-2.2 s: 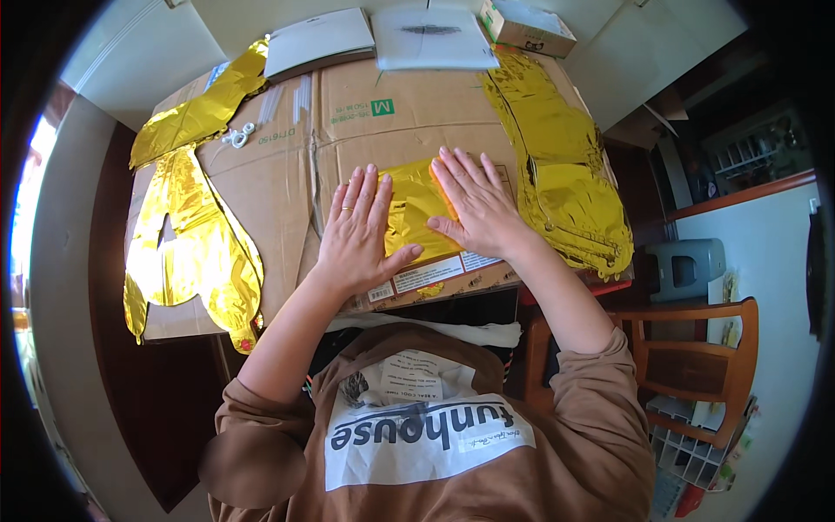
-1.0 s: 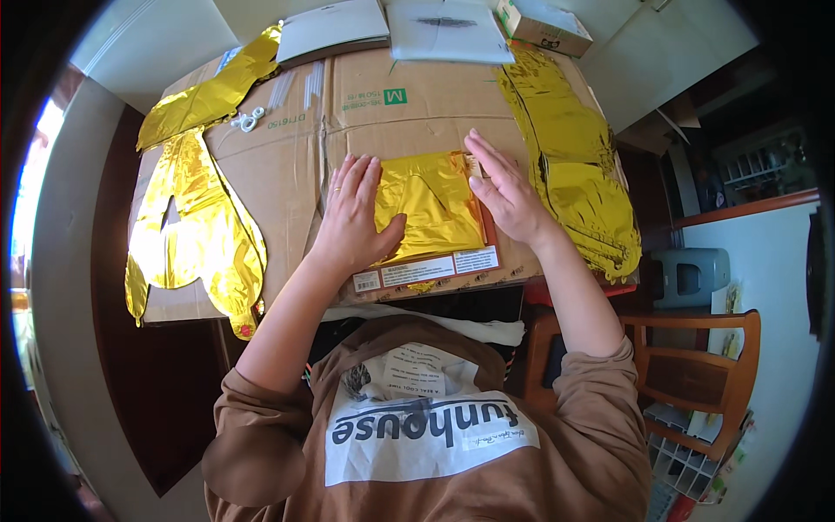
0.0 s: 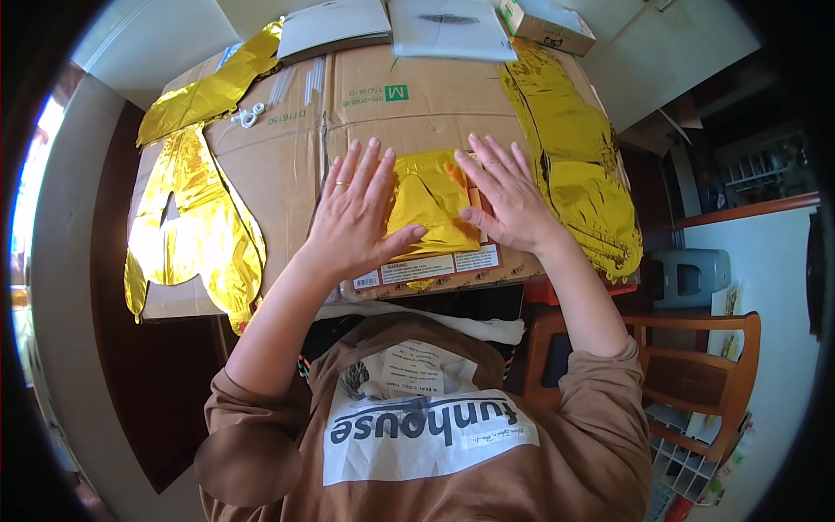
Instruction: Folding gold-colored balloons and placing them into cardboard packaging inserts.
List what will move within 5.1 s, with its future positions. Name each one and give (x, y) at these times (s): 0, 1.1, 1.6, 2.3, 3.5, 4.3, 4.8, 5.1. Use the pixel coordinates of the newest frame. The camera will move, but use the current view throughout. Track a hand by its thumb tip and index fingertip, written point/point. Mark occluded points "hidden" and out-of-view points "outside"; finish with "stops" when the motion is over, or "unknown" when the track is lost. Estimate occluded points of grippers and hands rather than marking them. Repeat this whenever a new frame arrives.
folded gold foil balloon: (420, 205) (413, 205) (422, 203) hidden (416, 205) (421, 203) (422, 215) (420, 233)
printed cardboard insert with white back: (420, 224) (420, 224) (423, 222) (455, 241) (524, 215) (436, 133) (426, 198) (417, 218)
right hand: (459, 214)/(460, 152) (433, 196)/(450, 149) (492, 259)/(514, 279) (514, 283)/(508, 288) (554, 212)/(579, 208) (498, 121)/(503, 121) (484, 176)/(488, 181) (482, 189)/(484, 187)

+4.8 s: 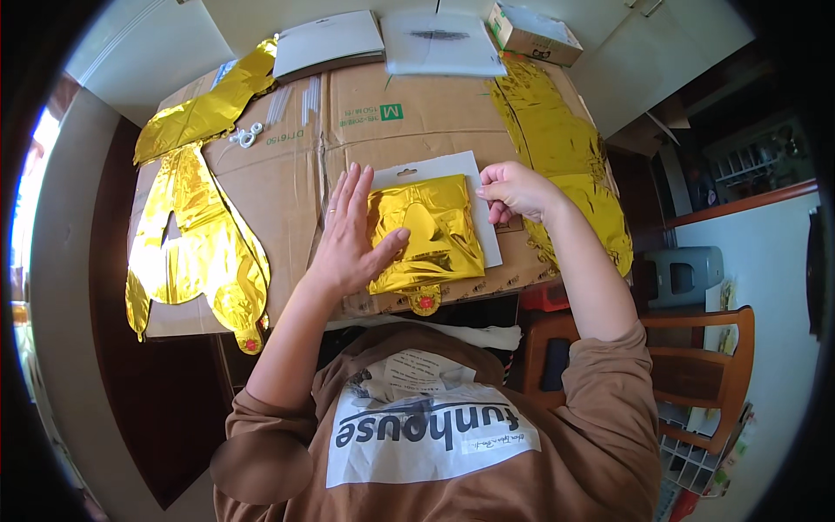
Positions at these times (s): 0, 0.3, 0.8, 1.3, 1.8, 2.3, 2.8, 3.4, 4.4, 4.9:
printed cardboard insert with white back: (423, 215) (416, 235) (414, 244) stops
left hand: (404, 236)/(365, 172) (398, 307)/(386, 216) (404, 290)/(387, 215) (407, 271)/(379, 195) (401, 270)/(378, 188) (387, 267)/(358, 186) (393, 272)/(375, 195) (390, 269)/(369, 198) (385, 305)/(395, 266) (374, 287)/(388, 272)
right hand: (477, 191)/(481, 195) (476, 204)/(477, 202) (485, 194)/(493, 189) (432, 248)/(448, 188) (474, 207)/(475, 175) (475, 217)/(477, 188) (433, 248)/(447, 192) unknown

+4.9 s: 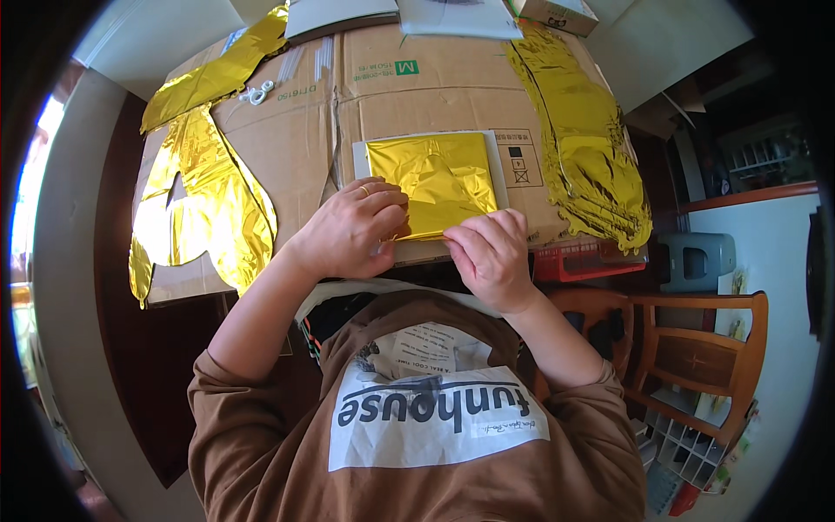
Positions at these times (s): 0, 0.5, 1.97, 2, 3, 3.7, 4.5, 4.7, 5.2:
folded gold foil balloon: (432, 184) (432, 181) (432, 172) (432, 172) (437, 158) (425, 180) (429, 192) stops
left hand: (388, 238)/(404, 221) (384, 237)/(398, 222) (391, 193)/(394, 183) (390, 192)/(393, 182) (380, 166)/(382, 159) (417, 214)/(393, 135) (367, 204)/(339, 153) (365, 176)/(350, 147) (357, 162)/(351, 142)
right hand: (450, 243)/(453, 235) (453, 242)/(453, 232) (455, 212)/(453, 202) (453, 209)/(452, 199) (417, 219)/(420, 190) (443, 170)/(452, 123) (457, 193)/(471, 132) (454, 200)/(470, 142) (453, 199)/(469, 138)

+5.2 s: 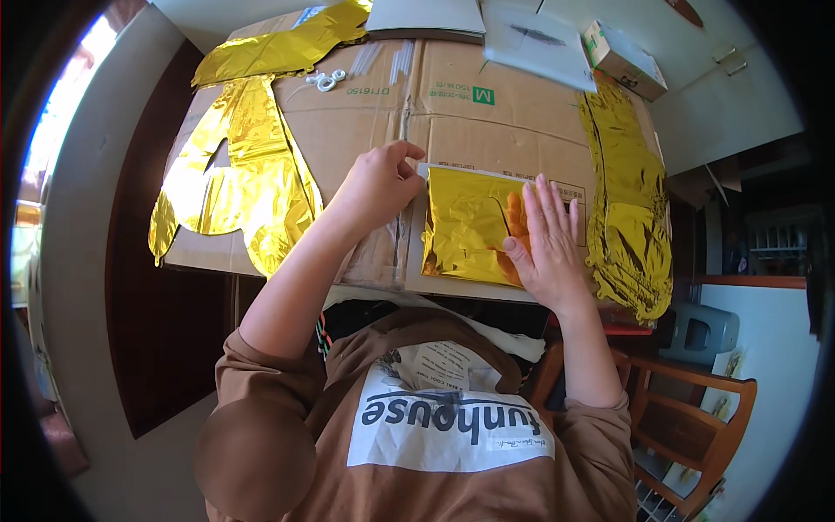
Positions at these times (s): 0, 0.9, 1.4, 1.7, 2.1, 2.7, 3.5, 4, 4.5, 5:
folded gold foil balloon: (479, 226) (488, 221) (487, 218) (487, 219) (487, 213) (486, 213) (488, 209) (491, 206) (483, 221) (474, 227)
left hand: (417, 181)/(414, 158) (413, 240)/(413, 217) (427, 284)/(443, 263) (432, 284)/(452, 262) (411, 230)/(422, 215) (430, 278)/(443, 249) (459, 289)/(466, 232) (453, 296)/(451, 235) (452, 224)/(440, 175) (443, 228)/(431, 178)
right hand: (502, 241)/(529, 185) (481, 280)/(481, 256) (489, 278)/(478, 250) (491, 278)/(480, 253) (489, 251)/(489, 241) (496, 243)/(500, 232) (496, 243)/(498, 231) (485, 254)/(486, 240) (501, 244)/(508, 214) (484, 230)/(508, 181)

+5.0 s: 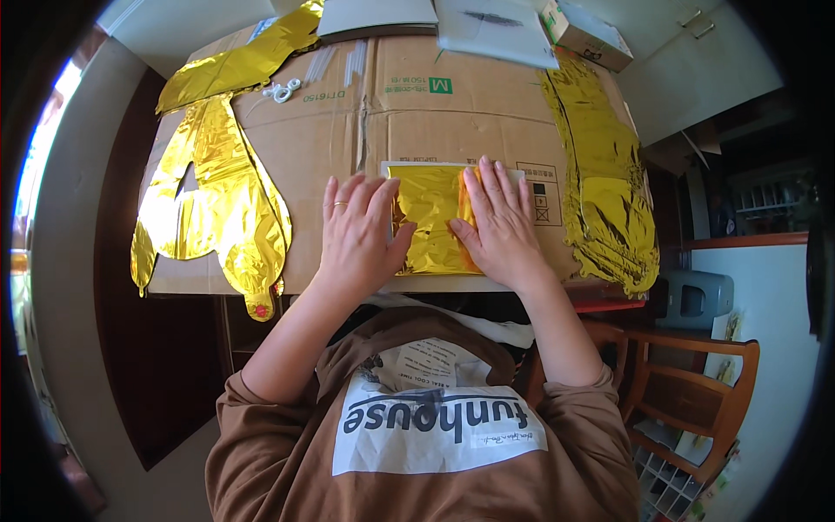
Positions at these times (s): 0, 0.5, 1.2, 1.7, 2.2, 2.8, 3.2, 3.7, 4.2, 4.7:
left hand: (410, 225)/(392, 176) (448, 237)/(422, 167) (372, 164)/(376, 147) (391, 168)/(394, 158) (397, 168)/(396, 160) (397, 163)/(394, 157) (396, 158)/(393, 155) (394, 162)/(386, 162) (396, 164)/(385, 170) (388, 162)/(385, 169)

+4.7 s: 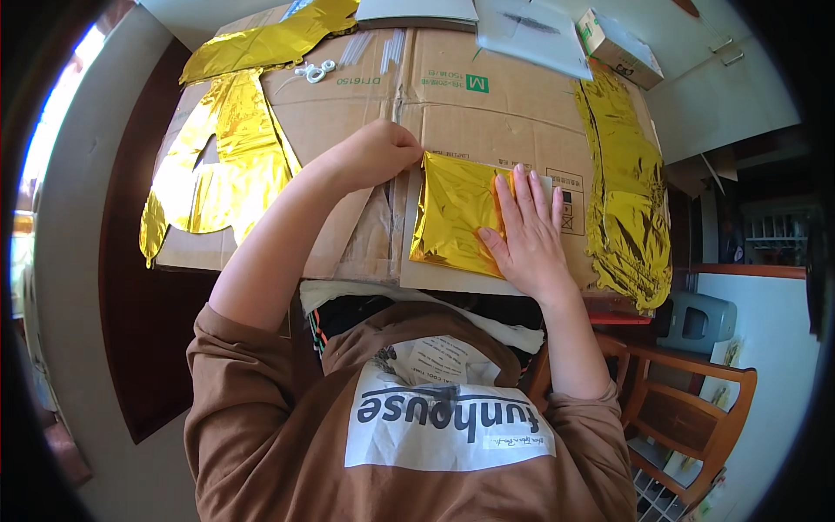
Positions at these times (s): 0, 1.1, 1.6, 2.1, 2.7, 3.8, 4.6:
left hand: (420, 154)/(414, 161) (427, 158)/(416, 155) (426, 156)/(418, 149) (425, 156)/(415, 147) (423, 149)/(424, 140) (427, 155)/(435, 154) (435, 157)/(427, 156)

